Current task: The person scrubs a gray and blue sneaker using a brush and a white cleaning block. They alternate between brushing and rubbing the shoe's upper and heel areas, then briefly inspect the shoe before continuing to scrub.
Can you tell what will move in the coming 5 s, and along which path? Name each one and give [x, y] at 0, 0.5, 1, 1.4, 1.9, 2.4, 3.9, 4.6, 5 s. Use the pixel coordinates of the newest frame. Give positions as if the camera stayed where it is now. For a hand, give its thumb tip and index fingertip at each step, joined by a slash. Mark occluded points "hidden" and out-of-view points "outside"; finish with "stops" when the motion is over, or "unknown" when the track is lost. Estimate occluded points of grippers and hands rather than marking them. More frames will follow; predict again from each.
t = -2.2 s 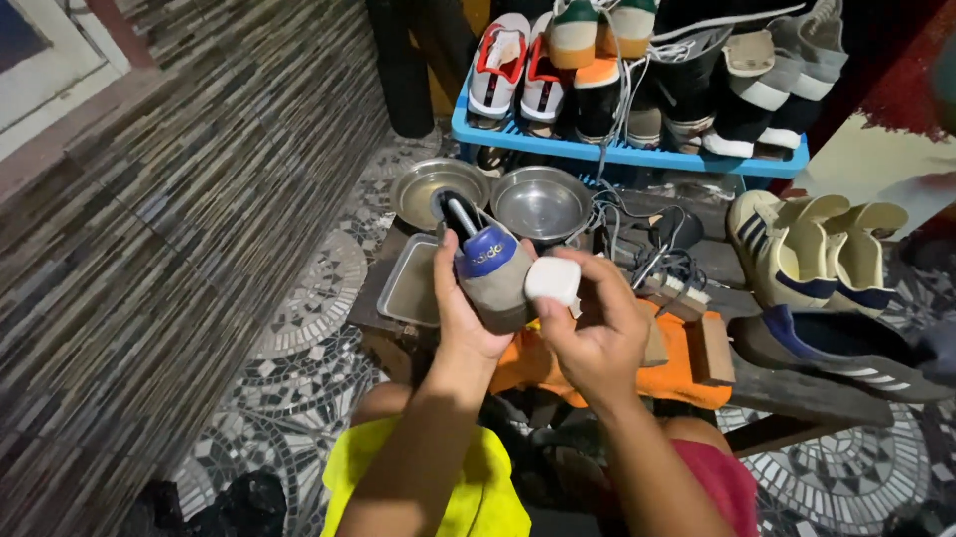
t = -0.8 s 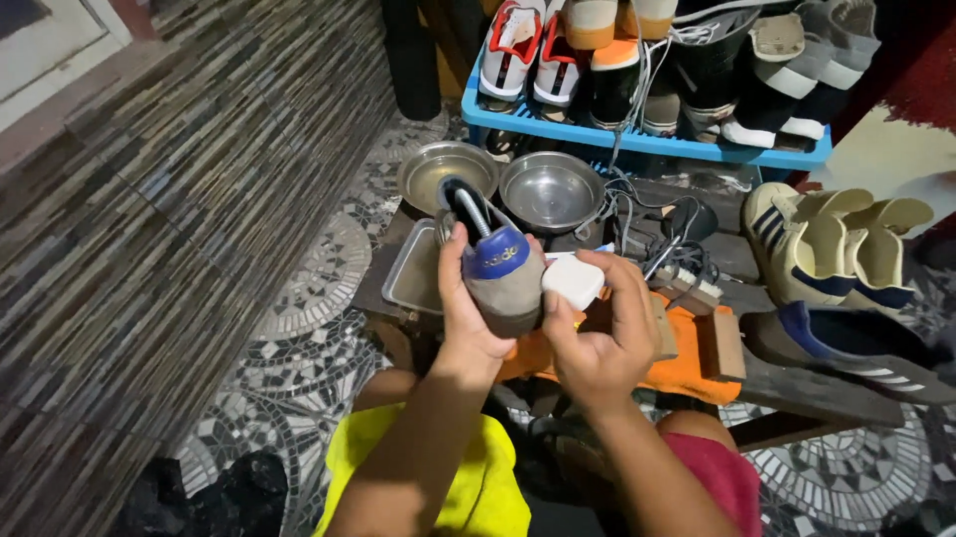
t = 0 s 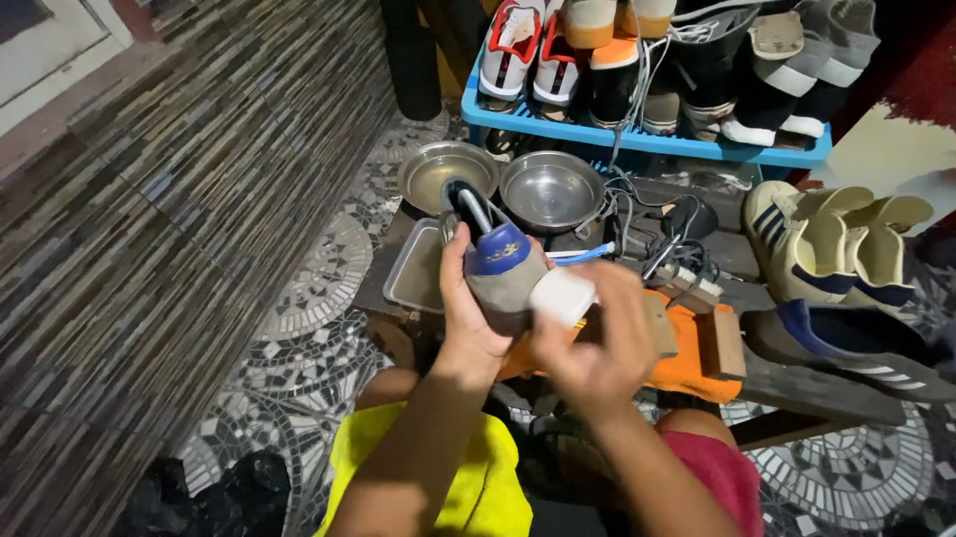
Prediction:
white cleaning block: [562, 297] [544, 314] [597, 261] [568, 283] [565, 279] [562, 284] [553, 299] [548, 299] [601, 253]
left hand: [473, 227]/[523, 237] [476, 231]/[512, 230] [473, 233]/[512, 228] [474, 235]/[510, 231] [471, 233]/[502, 230] [481, 228]/[507, 228] [467, 237]/[507, 230] [463, 231]/[504, 219] [447, 223]/[519, 219]
right hand: [539, 306]/[569, 278] [532, 313]/[565, 284] [587, 274]/[606, 240] [554, 293]/[573, 258] [553, 291]/[567, 258] [549, 291]/[560, 257] [538, 306]/[547, 267] [532, 310]/[545, 269] [588, 267]/[597, 226]

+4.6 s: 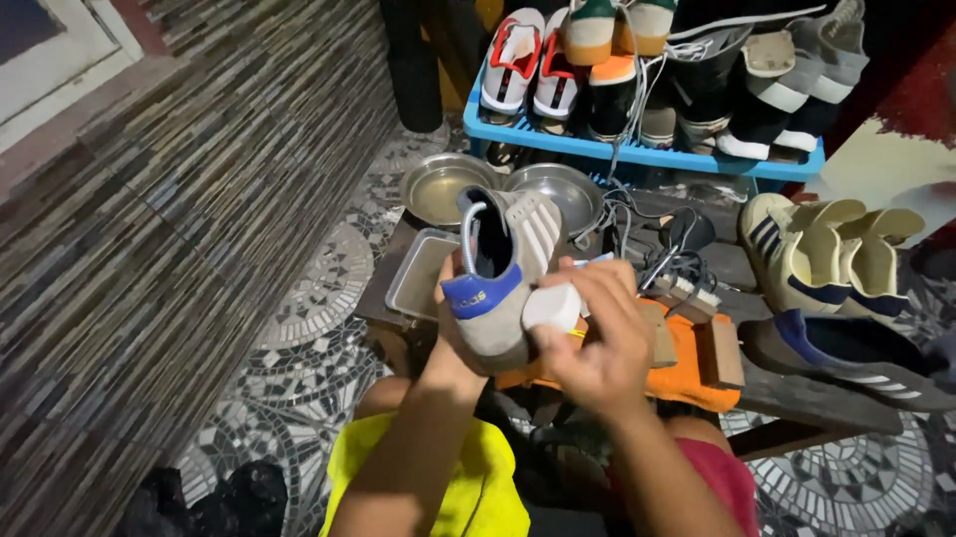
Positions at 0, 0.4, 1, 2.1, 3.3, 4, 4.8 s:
gray and blue sneaker with shoe tree: [499, 274] [503, 269] [486, 264] [453, 255] [438, 278] stops
white cleaning block: [551, 309] [602, 265] [571, 289] [574, 275] [606, 268] [612, 268] [594, 270]
left hand: [469, 243]/[508, 231] [453, 235]/[523, 231] [435, 230]/[502, 221] [415, 247]/[461, 215] [538, 276]/[505, 258] [527, 267]/[498, 252] [540, 265]/[492, 236]
right hand: [536, 319]/[548, 280] [590, 278]/[599, 239] [552, 306]/[576, 269] [564, 288]/[589, 253] [587, 279]/[621, 256] [591, 274]/[620, 251] [585, 270]/[614, 245]

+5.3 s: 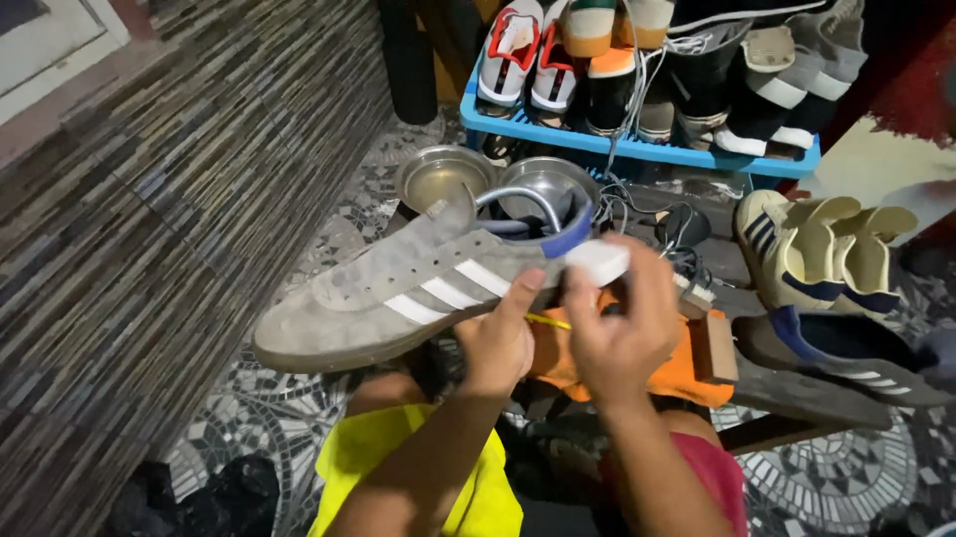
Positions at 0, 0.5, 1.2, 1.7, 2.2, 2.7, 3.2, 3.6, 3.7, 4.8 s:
gray and blue sneaker with shoe tree: [426, 286] [426, 272] [415, 285] [419, 295] [426, 288] [426, 275] [436, 261] [452, 257] [455, 257] [501, 231]
white cleaning block: [596, 263] [591, 262] [591, 255] [576, 274] [583, 262] [584, 269] [615, 252] [633, 263] [631, 260] hidden
left hand: [545, 267]/[498, 234] [524, 255]/[478, 228] [525, 247]/[506, 240] [521, 256]/[502, 245] [520, 255]/[500, 242] [518, 271]/[495, 256] [484, 250]/[487, 228] [459, 249]/[505, 210] [468, 257]/[507, 218] [451, 216]/[526, 222]
right hand: [576, 263]/[607, 239] [574, 268]/[600, 248] [569, 265]/[597, 241] [553, 275]/[586, 251] [562, 265]/[593, 244] [579, 262]/[602, 245] [604, 252]/[621, 235] [625, 268]/[632, 231] [622, 266]/[636, 231] [556, 327]/[555, 292]

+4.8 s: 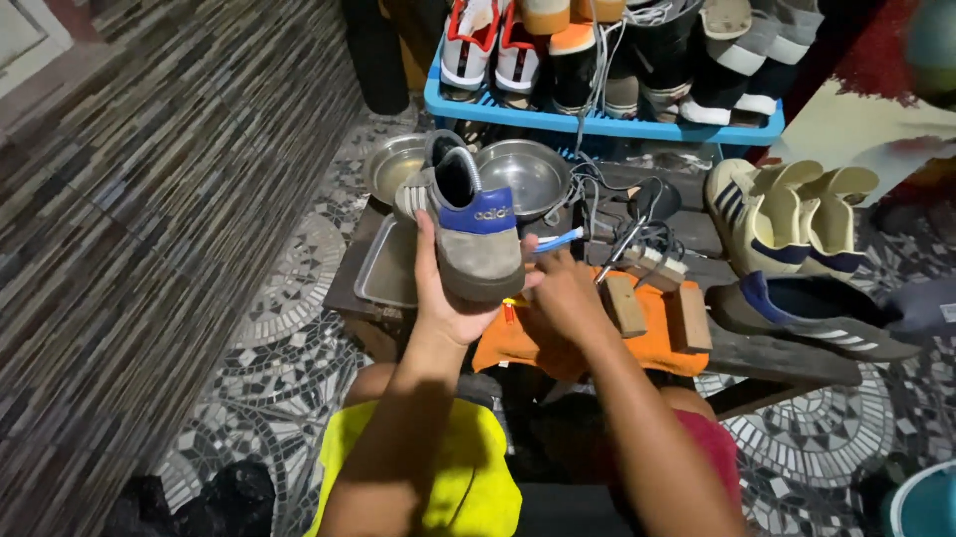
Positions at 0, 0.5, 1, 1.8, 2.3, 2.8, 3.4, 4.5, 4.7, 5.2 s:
gray and blue sneaker with shoe tree: [465, 221] [486, 219] [494, 236] [475, 251] [465, 241] [462, 242] [447, 239] [363, 242] [363, 240] [385, 261]
wooden brush with yellow bristles: [690, 318] [653, 276] [612, 230] [525, 270] [560, 241] [508, 292] [486, 303] [535, 257] [527, 253] [537, 240]
left hand: [413, 209]/[490, 210] [435, 209]/[523, 219] [444, 222]/[549, 231] [426, 236]/[522, 236] [420, 232]/[512, 231] [418, 234]/[489, 214] [410, 235]/[464, 205] [419, 273]/[406, 252] [421, 269]/[416, 260] [464, 259]/[440, 238]
right hand: [535, 313]/[531, 278] [682, 302]/[681, 307] [601, 255]/[616, 205] [539, 290]/[520, 258] [575, 256]/[578, 202] [527, 311]/[519, 275] [513, 297]/[504, 285] [553, 268]/[546, 244] [554, 269]/[546, 252] [546, 257]/[545, 226]

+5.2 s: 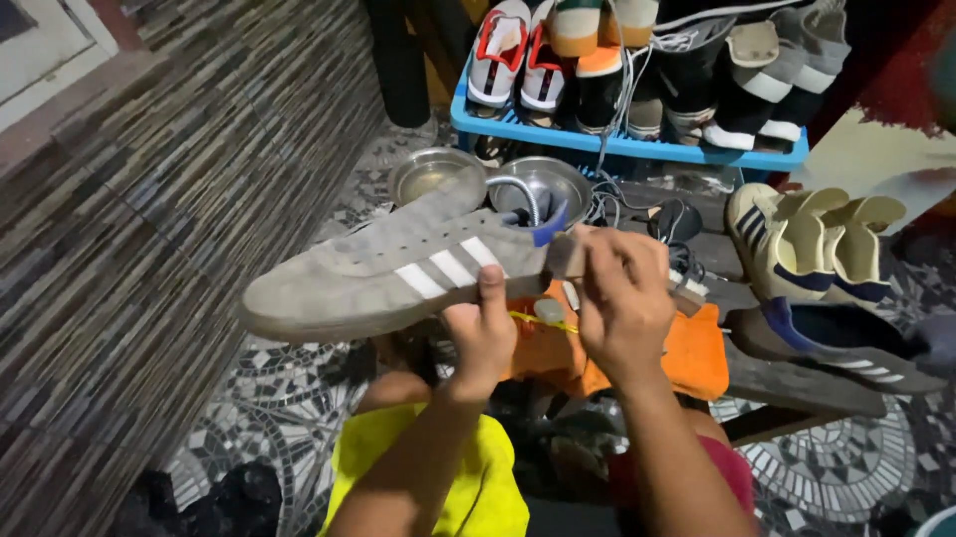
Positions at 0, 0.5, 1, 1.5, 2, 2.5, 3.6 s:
gray and blue sneaker with shoe tree: [411, 268] [410, 267] [400, 259] [421, 248] [473, 248] [484, 242] [428, 265]
wooden brush with yellow bristles: [568, 255] [521, 298] [574, 262] [615, 240] [662, 228] [689, 333] [690, 338]
left hand: [489, 270]/[465, 248] [483, 265]/[495, 272] [451, 271]/[424, 252] [453, 249]/[439, 259] [425, 246]/[475, 212] [440, 242]/[517, 243] [486, 274]/[442, 243]
right hand: [573, 272]/[573, 241] [546, 297]/[541, 273] [588, 268]/[584, 245] [622, 253]/[623, 217] [658, 241]/[677, 214] [707, 310]/[707, 302] [568, 293]/[574, 238]

